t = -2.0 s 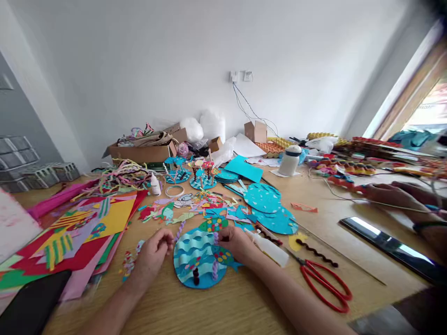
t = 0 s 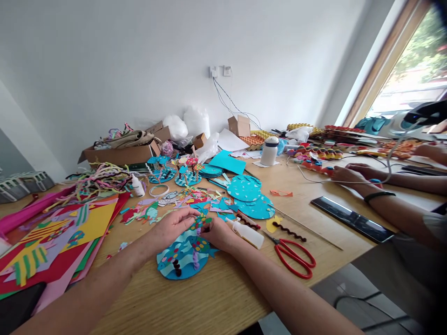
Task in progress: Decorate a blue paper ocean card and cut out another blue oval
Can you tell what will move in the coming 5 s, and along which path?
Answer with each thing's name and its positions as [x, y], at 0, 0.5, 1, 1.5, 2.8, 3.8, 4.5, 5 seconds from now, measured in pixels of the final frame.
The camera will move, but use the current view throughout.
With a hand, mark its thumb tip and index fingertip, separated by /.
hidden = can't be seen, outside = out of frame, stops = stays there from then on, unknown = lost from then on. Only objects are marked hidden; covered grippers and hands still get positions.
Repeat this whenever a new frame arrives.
left hand: [196, 218]/[203, 217] [201, 223]/[210, 221] [192, 212]/[199, 210] [182, 214]/[188, 212] [154, 238]/[162, 235] stops

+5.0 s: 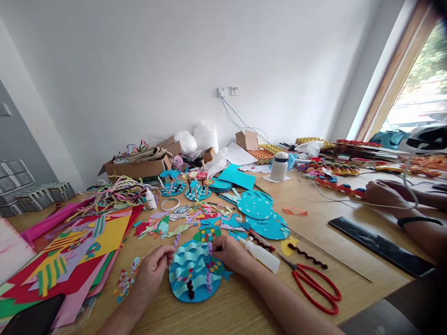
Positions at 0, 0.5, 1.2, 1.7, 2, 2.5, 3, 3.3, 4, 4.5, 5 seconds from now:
left hand: [168, 257]/[176, 253] [168, 257]/[176, 254] [168, 256]/[177, 254] [168, 256]/[177, 253] [167, 257]/[175, 253] [184, 256]/[197, 252] [200, 253]/[215, 250] stops
right hand: [212, 256]/[212, 258] [213, 256]/[212, 258] [213, 256]/[212, 258] [212, 256]/[213, 259] [212, 256]/[213, 259] [212, 256]/[213, 259] [212, 257]/[211, 258] [212, 256]/[211, 257] [211, 258]/[208, 254] [216, 254]/[210, 244] [222, 250]/[216, 249]

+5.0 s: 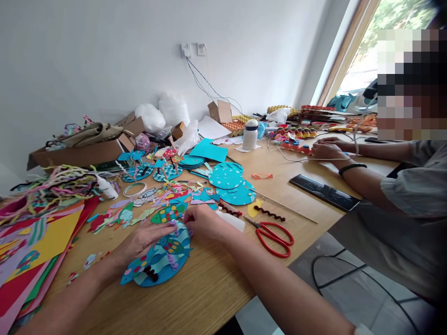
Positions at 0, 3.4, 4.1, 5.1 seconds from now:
thin wooden stick: [285, 207] [203, 232] [202, 252] [212, 250]
right hand: [189, 226]/[183, 226] [190, 237]/[185, 244] [202, 256]/[195, 261] [209, 248]/[191, 248]

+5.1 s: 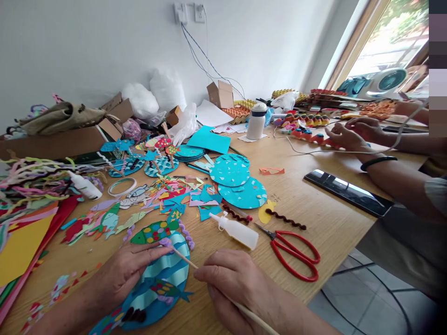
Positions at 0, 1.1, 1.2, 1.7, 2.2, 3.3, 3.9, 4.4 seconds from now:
thin wooden stick: [222, 293] [219, 295] [219, 295] [220, 299] [221, 292] [213, 267] [219, 276] [225, 270]
green spotted paper fish on a purple pipe cleaner: [156, 232] [159, 235] [158, 235] [157, 232] [166, 242] [161, 221] [159, 223] [167, 226]
right hand: [216, 282]/[190, 282] [217, 297]/[200, 308] [218, 300]/[200, 308] [216, 301]/[205, 314] [212, 287]/[193, 294] [206, 268]/[187, 278] [211, 273]/[191, 279] [218, 270]/[199, 273]

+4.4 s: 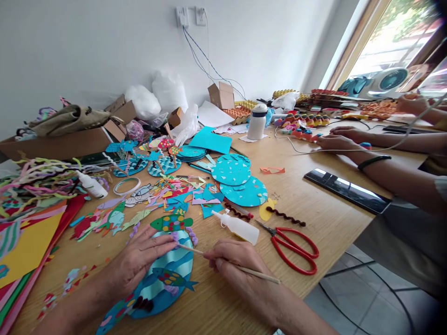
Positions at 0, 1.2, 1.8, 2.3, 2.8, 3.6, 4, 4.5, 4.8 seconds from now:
thin wooden stick: [228, 263] [226, 264] [226, 270] [239, 260] [260, 262] [297, 198] [297, 202] [298, 208] [298, 208]
green spotted paper fish on a purple pipe cleaner: [171, 222] [173, 229] [163, 233] [161, 231] [160, 231] [160, 231] [165, 233] stops
right hand: [220, 263]/[203, 266] [219, 263]/[202, 267] [218, 268]/[199, 273] [227, 254]/[216, 261] [241, 255]/[230, 256] [303, 204]/[289, 198] [274, 208]/[268, 210] [178, 251]/[178, 242] [175, 247]/[172, 242]

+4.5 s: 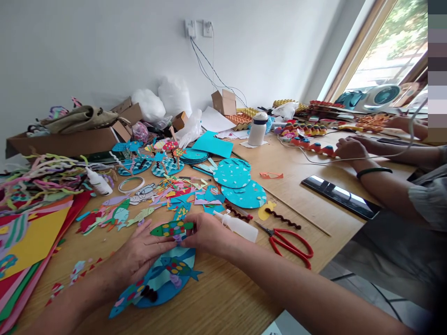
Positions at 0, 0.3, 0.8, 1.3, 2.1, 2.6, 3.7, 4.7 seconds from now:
green spotted paper fish on a purple pipe cleaner: [172, 229] [170, 228] [170, 231] [176, 225] [177, 224] [174, 222] [177, 219] [183, 219]
left hand: [154, 251]/[178, 245] [160, 253]/[179, 246] [161, 259]/[179, 247] [164, 258]/[180, 248] [169, 257]/[182, 247] [165, 261]/[180, 246] [160, 256]/[177, 245] [158, 245]/[173, 240]
right hand: [181, 247]/[181, 238] [179, 243]/[175, 238] [179, 242]/[179, 242] [180, 238]/[178, 236] [180, 238]/[178, 232] [179, 239]/[178, 236] [183, 242]/[178, 233] [188, 233]/[179, 232]

